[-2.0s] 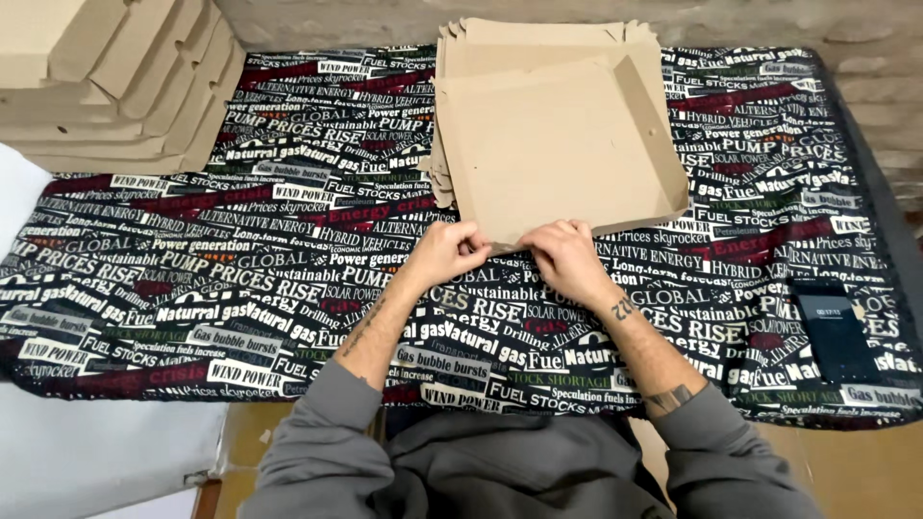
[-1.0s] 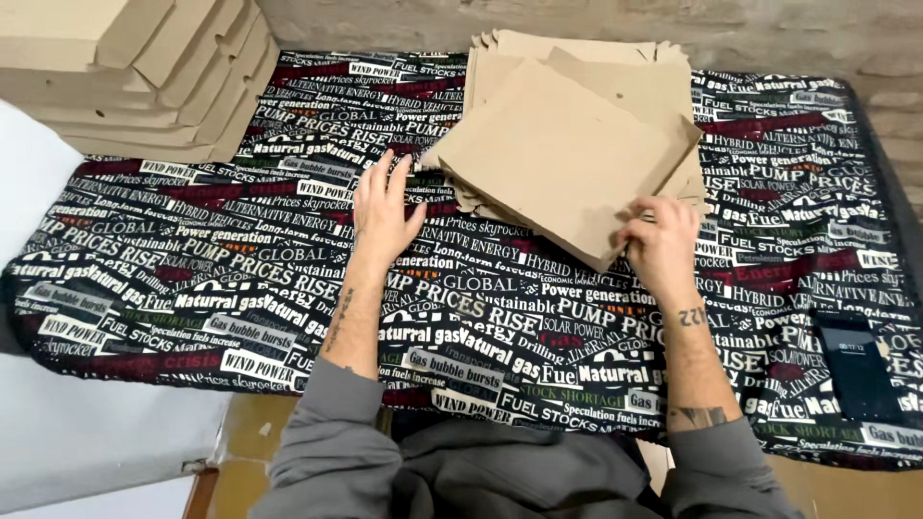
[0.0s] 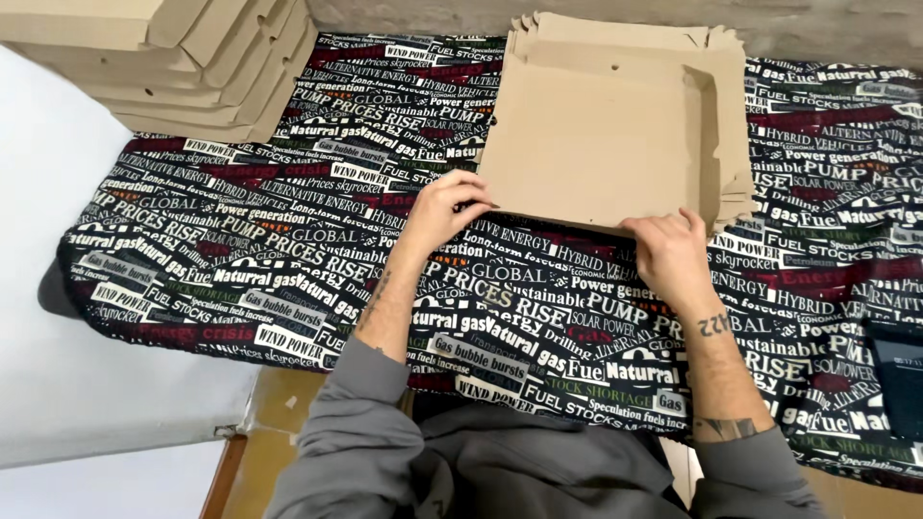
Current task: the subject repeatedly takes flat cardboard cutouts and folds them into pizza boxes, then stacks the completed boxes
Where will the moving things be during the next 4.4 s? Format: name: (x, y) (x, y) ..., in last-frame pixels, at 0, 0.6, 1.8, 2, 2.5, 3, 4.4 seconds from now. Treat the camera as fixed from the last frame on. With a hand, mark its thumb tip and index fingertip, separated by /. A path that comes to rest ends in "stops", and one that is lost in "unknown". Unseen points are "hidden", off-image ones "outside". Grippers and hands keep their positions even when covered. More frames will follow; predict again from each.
cardboard pizza box base: (598, 141) (603, 140) (451, 193) (387, 238) (328, 248) stops
cardboard pizza box lid: hidden hidden (628, 122) (628, 122) (625, 124) (626, 125) (629, 161)
left hand: (487, 205)/(488, 201) (496, 215)/(504, 210) (348, 285)/(343, 279) (285, 329)/(282, 320) (199, 336)/(201, 302) (419, 296)/(418, 282) (541, 246)/(557, 242)
right hand: (642, 237)/(621, 227) (648, 238)/(625, 227) (665, 220)/(672, 198) (650, 220)/(652, 201) (638, 213)/(642, 205) (651, 199)/(651, 199) (681, 249)/(679, 237)

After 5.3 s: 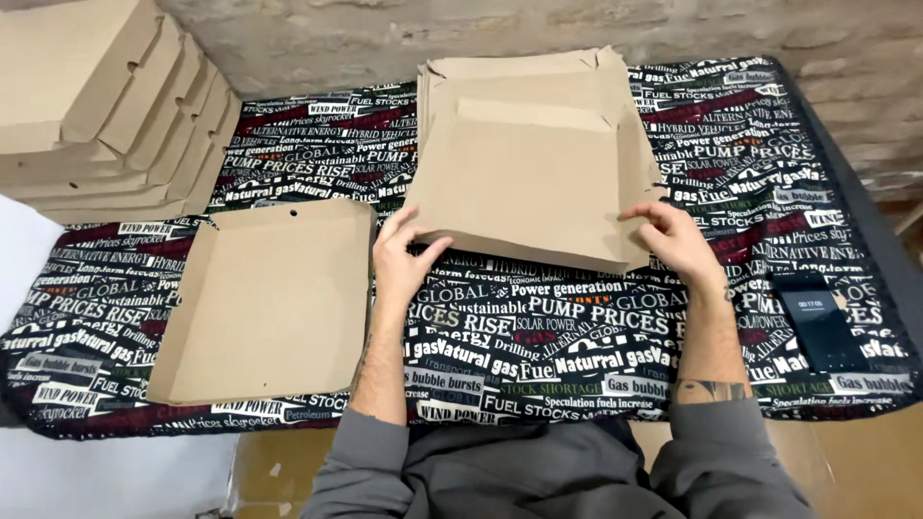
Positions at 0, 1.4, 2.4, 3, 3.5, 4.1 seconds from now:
cardboard pizza box lid: (531, 185) (528, 155) (481, 173) (553, 147) (553, 147) (545, 162)
left hand: (448, 239)/(428, 233) (465, 252)/(465, 246) (556, 288)/(548, 263) (527, 251)/(522, 250) (524, 250)/(519, 248) (483, 257)/(465, 232)
right hand: (642, 235)/(621, 214) (631, 198)/(647, 188) (577, 238)/(560, 222) (556, 240)/(559, 237) (541, 256)/(537, 247) (572, 250)/(567, 237)

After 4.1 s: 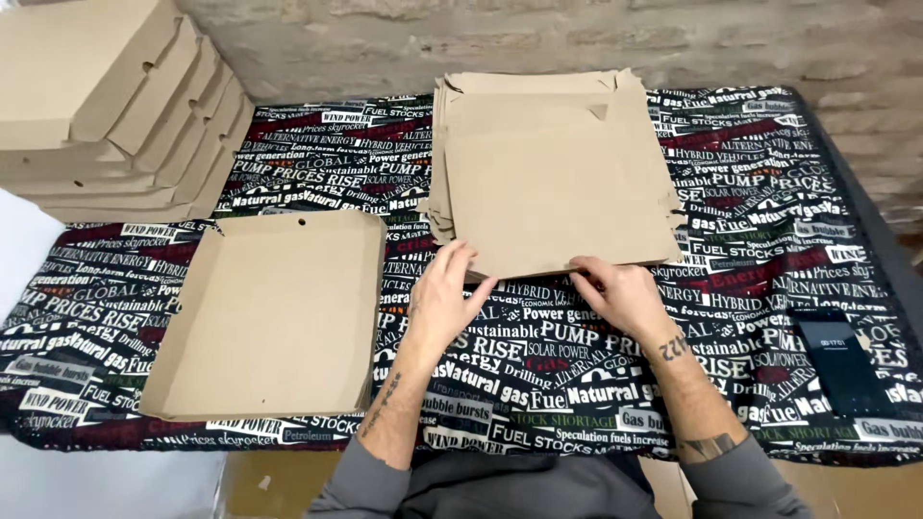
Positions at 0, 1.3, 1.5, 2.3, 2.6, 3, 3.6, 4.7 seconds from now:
cardboard pizza box base: (270, 314) (400, 399) (444, 413) (446, 357) (456, 313) (511, 267) (535, 262) hidden
cardboard pizza box lid: (560, 187) (639, 152) (695, 140) (805, 126) (821, 129) (824, 103) (550, 160) (542, 245)
left hand: (492, 280)/(475, 255) (530, 482)/(499, 495) outside/(567, 509) (325, 438)/(314, 389) (323, 381)/(315, 338) (399, 307)/(396, 276) (450, 310)/(430, 258) (454, 321)/(427, 260)
right hand: (582, 277)/(577, 263) (724, 255)/(729, 227) (748, 262)/(765, 237) (779, 262)/(803, 256) (791, 261)/(820, 252) (842, 238)/(894, 231) (673, 218)/(667, 195) (619, 348)/(611, 324)

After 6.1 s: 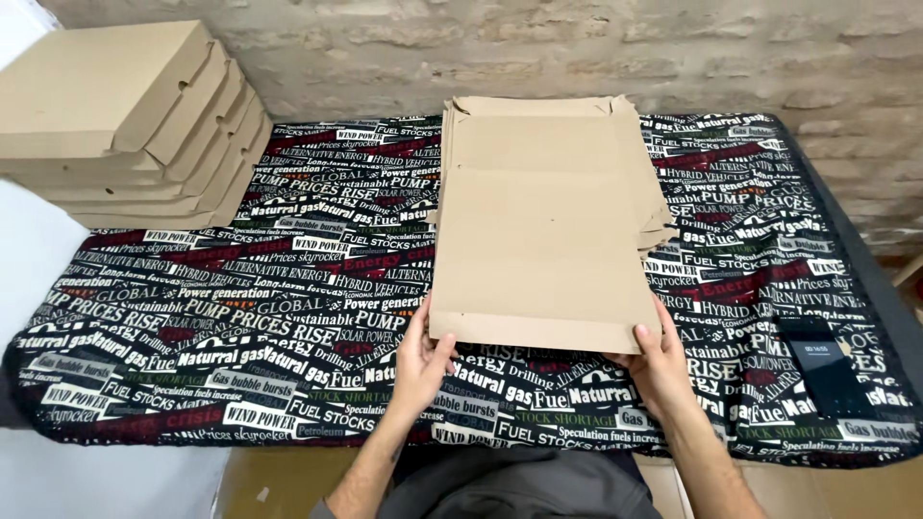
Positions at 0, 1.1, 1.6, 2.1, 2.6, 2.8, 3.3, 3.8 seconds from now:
cardboard pizza box lid: (542, 248) (537, 256) (536, 259) (531, 258) (533, 261) (540, 265) (563, 279) (536, 291)
left hand: (449, 338)/(429, 299) (463, 335)/(451, 309) (456, 348)/(449, 317) (447, 341)/(468, 323) (459, 342)/(468, 332) (483, 346)/(493, 344) (557, 444)/(569, 404) (416, 343)/(401, 296)
right hand: (640, 324)/(651, 290) (640, 342)/(649, 288) (649, 323)/(658, 281) (640, 319)/(654, 278) (687, 317)/(652, 279) (659, 314)/(663, 298) (608, 348)/(617, 339) (637, 319)/(636, 279)

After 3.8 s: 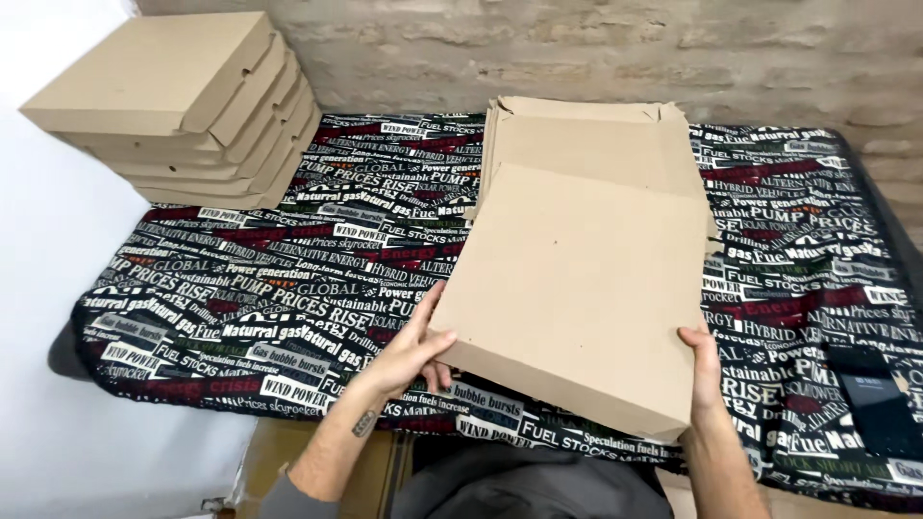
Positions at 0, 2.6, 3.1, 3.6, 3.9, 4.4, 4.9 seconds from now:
cardboard pizza box lid: (577, 288) (121, 35) (133, 42) stops
cardboard pizza box cutout: (591, 150) (591, 150) (591, 150) (600, 174) (601, 169) (601, 226) (549, 236)
left hand: (451, 331)/(438, 284) (194, 106)/(166, 75) (328, 123)/(304, 97) (525, 261)/(521, 235) (517, 226)/(502, 237) (562, 320)/(554, 318) (425, 262)/(437, 212)

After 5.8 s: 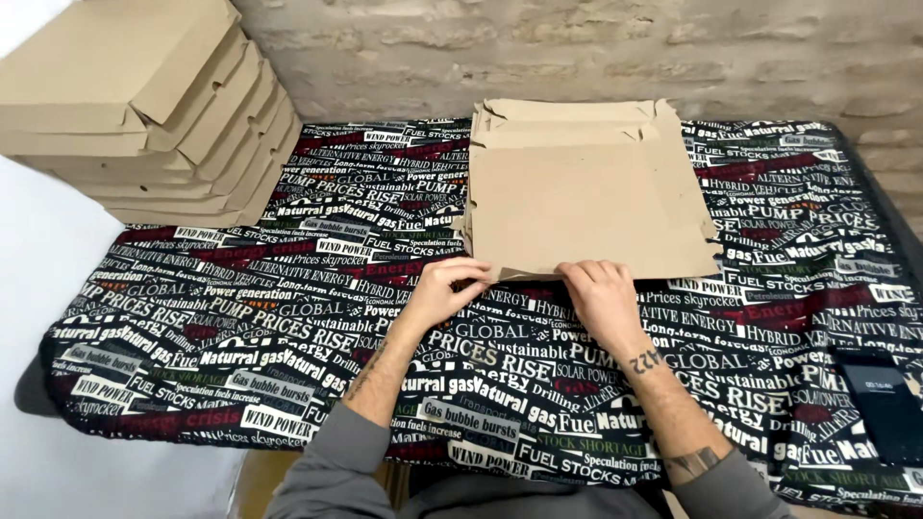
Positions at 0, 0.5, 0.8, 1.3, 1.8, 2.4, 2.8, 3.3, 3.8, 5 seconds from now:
cardboard pizza box cutout: (588, 205) (583, 214) (582, 211) (543, 225) (577, 215) (579, 213) (579, 214) (550, 220) (572, 214) (580, 212)
left hand: (486, 285)/(491, 280) (504, 289)/(506, 285) (472, 275)/(497, 256) (456, 274)/(457, 268) (478, 298)/(477, 285) (496, 289)/(496, 287) (504, 290)/(506, 279) (453, 263)/(454, 229) (489, 287)/(482, 278) (502, 288)/(496, 276)
right hand: (564, 280)/(559, 270) (554, 295)/(543, 286) (570, 297)/(557, 300) (626, 253)/(630, 232) (584, 291)/(565, 279) (581, 292)/(563, 280) (574, 293)/(554, 283) (604, 281)/(595, 290) (556, 296)/(550, 276) (565, 296)/(550, 284)

